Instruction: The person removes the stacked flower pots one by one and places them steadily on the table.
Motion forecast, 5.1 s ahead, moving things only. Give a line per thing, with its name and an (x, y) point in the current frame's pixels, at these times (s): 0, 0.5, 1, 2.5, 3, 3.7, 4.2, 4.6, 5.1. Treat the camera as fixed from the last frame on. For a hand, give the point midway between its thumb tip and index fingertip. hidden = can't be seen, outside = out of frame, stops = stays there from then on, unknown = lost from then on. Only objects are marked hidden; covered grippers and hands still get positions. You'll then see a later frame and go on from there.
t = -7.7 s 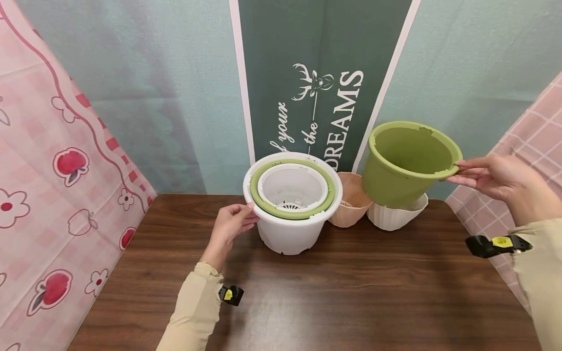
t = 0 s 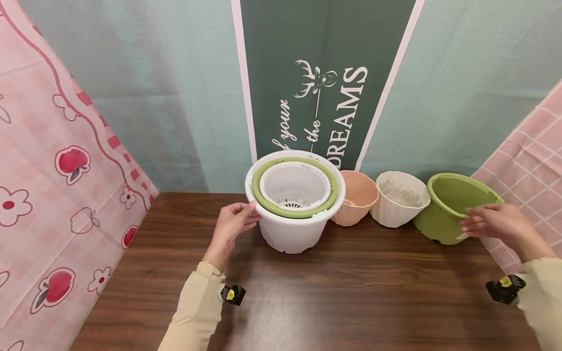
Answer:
right hand: (475, 213) (452, 205) (431, 198) (375, 185) (361, 186) (352, 185) (347, 183) (343, 185) (338, 187)

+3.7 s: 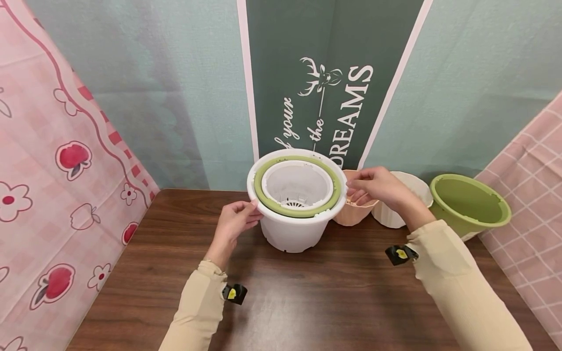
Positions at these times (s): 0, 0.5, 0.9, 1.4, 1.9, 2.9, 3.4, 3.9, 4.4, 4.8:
right hand: (355, 185) (350, 183) (346, 185) (341, 187) (338, 196) (343, 201) stops

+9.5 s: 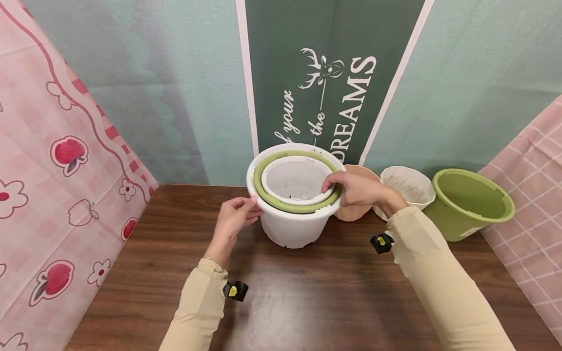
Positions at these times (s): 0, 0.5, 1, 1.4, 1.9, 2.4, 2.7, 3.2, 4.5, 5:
right hand: (342, 200) (342, 200) (341, 199) (341, 199) (341, 202) (342, 201) (342, 200) (345, 196) (339, 192) (341, 188)

